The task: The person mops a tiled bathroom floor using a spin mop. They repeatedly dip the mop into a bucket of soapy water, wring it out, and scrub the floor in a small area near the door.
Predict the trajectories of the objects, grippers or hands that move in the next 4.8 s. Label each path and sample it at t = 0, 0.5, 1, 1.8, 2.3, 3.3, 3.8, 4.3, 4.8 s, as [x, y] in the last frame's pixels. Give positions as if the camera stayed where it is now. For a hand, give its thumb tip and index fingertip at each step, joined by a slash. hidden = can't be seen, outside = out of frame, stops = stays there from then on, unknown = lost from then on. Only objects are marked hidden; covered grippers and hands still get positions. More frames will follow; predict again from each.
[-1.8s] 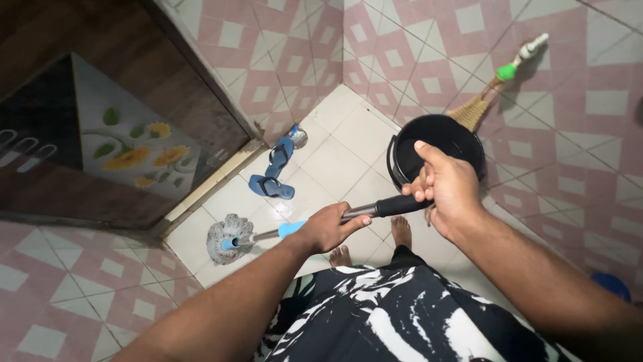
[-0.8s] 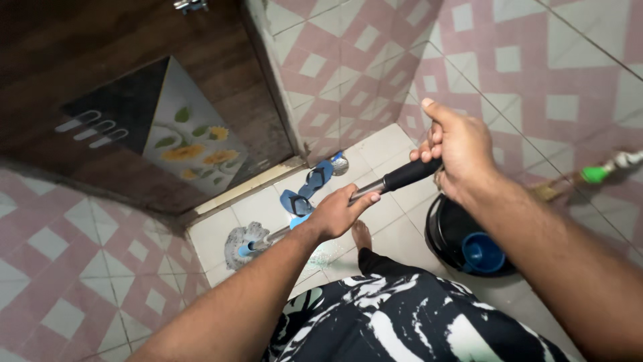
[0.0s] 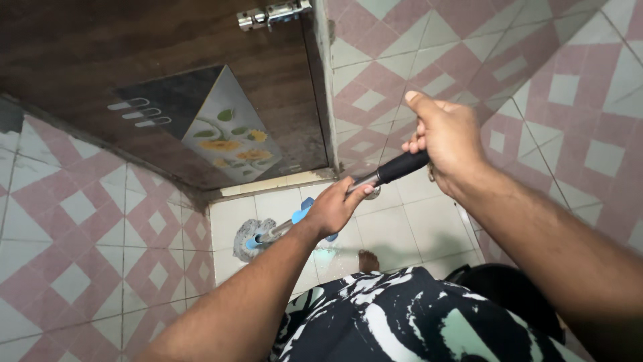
spin mop with grey head and metal handle: [301, 214] [287, 213] [297, 183] [242, 169] [245, 170] [202, 174] [190, 158] [185, 149] [184, 146]
left hand: [371, 188]/[355, 195] [347, 183]/[333, 186] [308, 175]/[296, 185] [235, 175]/[250, 178] [234, 175]/[252, 188] [188, 180]/[220, 185] [168, 160]/[209, 176] [149, 135]/[194, 153] [145, 128]/[191, 145]
right hand: [414, 94]/[424, 124] [375, 85]/[386, 122] [391, 50]/[337, 99] [367, 124]/[350, 164] [369, 136]/[355, 171] [341, 154]/[336, 185] [330, 175]/[326, 203] [315, 203]/[311, 221] [315, 204]/[310, 220]

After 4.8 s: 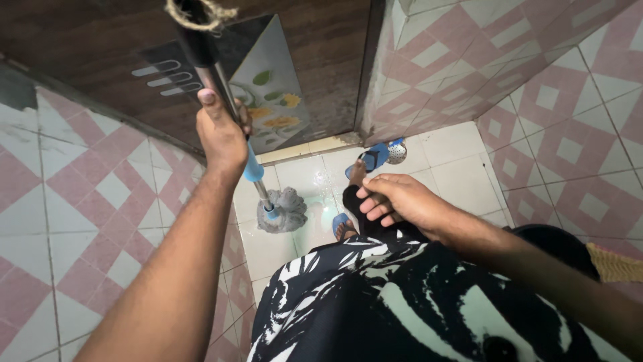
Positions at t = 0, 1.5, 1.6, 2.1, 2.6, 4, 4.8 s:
spin mop with grey head and metal handle: [235, 116] [290, 108] [297, 109] [324, 136] [330, 199] [353, 244] [371, 279]
left hand: [200, 96]/[239, 114] [279, 111]/[296, 142] [288, 111]/[301, 144] [316, 138]/[318, 164] [356, 206]/[331, 205] [402, 276]/[396, 266] [409, 311]/[411, 301]
right hand: [367, 180]/[360, 197] [368, 175]/[361, 192] [371, 174]/[362, 190] [392, 173]/[380, 190] [407, 190]/[393, 208] [428, 312]/[417, 274] outside/[448, 340]

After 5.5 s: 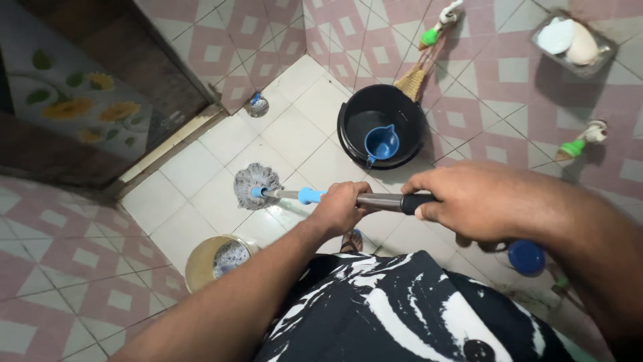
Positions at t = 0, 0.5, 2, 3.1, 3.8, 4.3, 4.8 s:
spin mop with grey head and metal handle: [312, 196] [316, 193] [297, 164] [266, 167] [299, 181] [340, 207] [360, 187]
left hand: [375, 210]/[368, 203] [376, 215]/[370, 207] [358, 188]/[353, 169] [310, 197]/[302, 173] [353, 211]/[347, 191] [391, 236]/[378, 232] [396, 223]/[386, 218]
right hand: [422, 216]/[410, 198] [415, 229]/[399, 206] [382, 179]/[363, 166] [321, 205]/[315, 187] [379, 229]/[364, 199] [446, 272]/[449, 253] [481, 274]/[473, 249]

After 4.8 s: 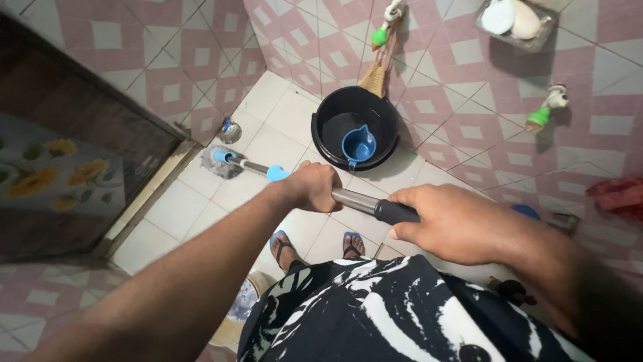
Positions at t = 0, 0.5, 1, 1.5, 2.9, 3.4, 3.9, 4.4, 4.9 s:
spin mop with grey head and metal handle: [280, 175] [336, 188] [313, 183] [284, 174] [206, 159] [211, 187] [232, 220] [250, 217] [234, 203]
left hand: [333, 206]/[326, 204] [387, 229]/[378, 216] [364, 224]/[357, 198] [327, 216]/[324, 187] [251, 198]/[250, 189] [268, 212]/[261, 204] [290, 224]/[281, 220] [309, 203]/[295, 200] [294, 186]/[281, 187]
right hand: [390, 235]/[389, 213] [420, 253]/[427, 249] [380, 245]/[377, 218] [338, 236]/[344, 209] [224, 219]/[235, 209] [253, 233]/[254, 229] [309, 234]/[289, 227] [339, 191]/[319, 162] [302, 180]/[295, 157]

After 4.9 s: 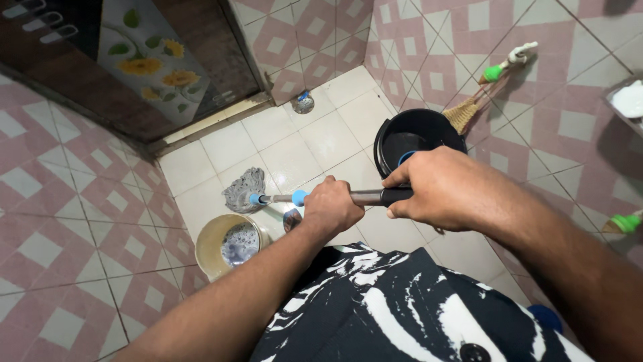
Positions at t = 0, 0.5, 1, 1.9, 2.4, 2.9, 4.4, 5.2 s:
spin mop with grey head and metal handle: [301, 198] [283, 174] [268, 160] [242, 159] [226, 167] [212, 168] [257, 191] [255, 192]
left hand: [359, 205]/[344, 198] [340, 178]/[328, 172] [322, 168]/[313, 161] [296, 172]/[291, 164] [277, 186]/[274, 174] [262, 185]/[255, 169] [323, 200]/[306, 187] [318, 205]/[302, 190]
right hand: [390, 217]/[388, 187] [368, 176]/[368, 150] [349, 159]/[349, 128] [325, 150]/[325, 121] [294, 172]/[298, 140] [280, 181]/[285, 162] [359, 196]/[342, 171] [350, 202]/[338, 176]

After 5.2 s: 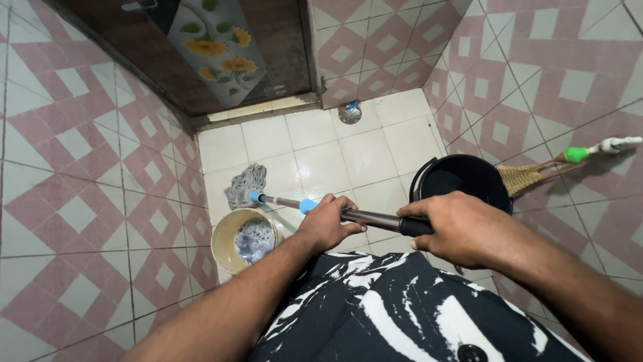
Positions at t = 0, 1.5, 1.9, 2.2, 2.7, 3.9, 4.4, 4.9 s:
spin mop with grey head and metal handle: [309, 207] [280, 190] [313, 203] [327, 205] [329, 204] [265, 197] [260, 196] [284, 193]
left hand: [367, 232]/[351, 211] [325, 216]/[315, 195] [356, 226]/[341, 202] [373, 227]/[359, 203] [373, 232]/[370, 208] [299, 222]/[301, 207] [296, 220]/[295, 204] [327, 213]/[326, 198]
right hand: [414, 249]/[403, 215] [360, 232]/[351, 204] [398, 240]/[386, 212] [418, 240]/[406, 211] [424, 245]/[411, 216] [332, 240]/[326, 215] [326, 233]/[323, 212] [359, 226]/[356, 203]

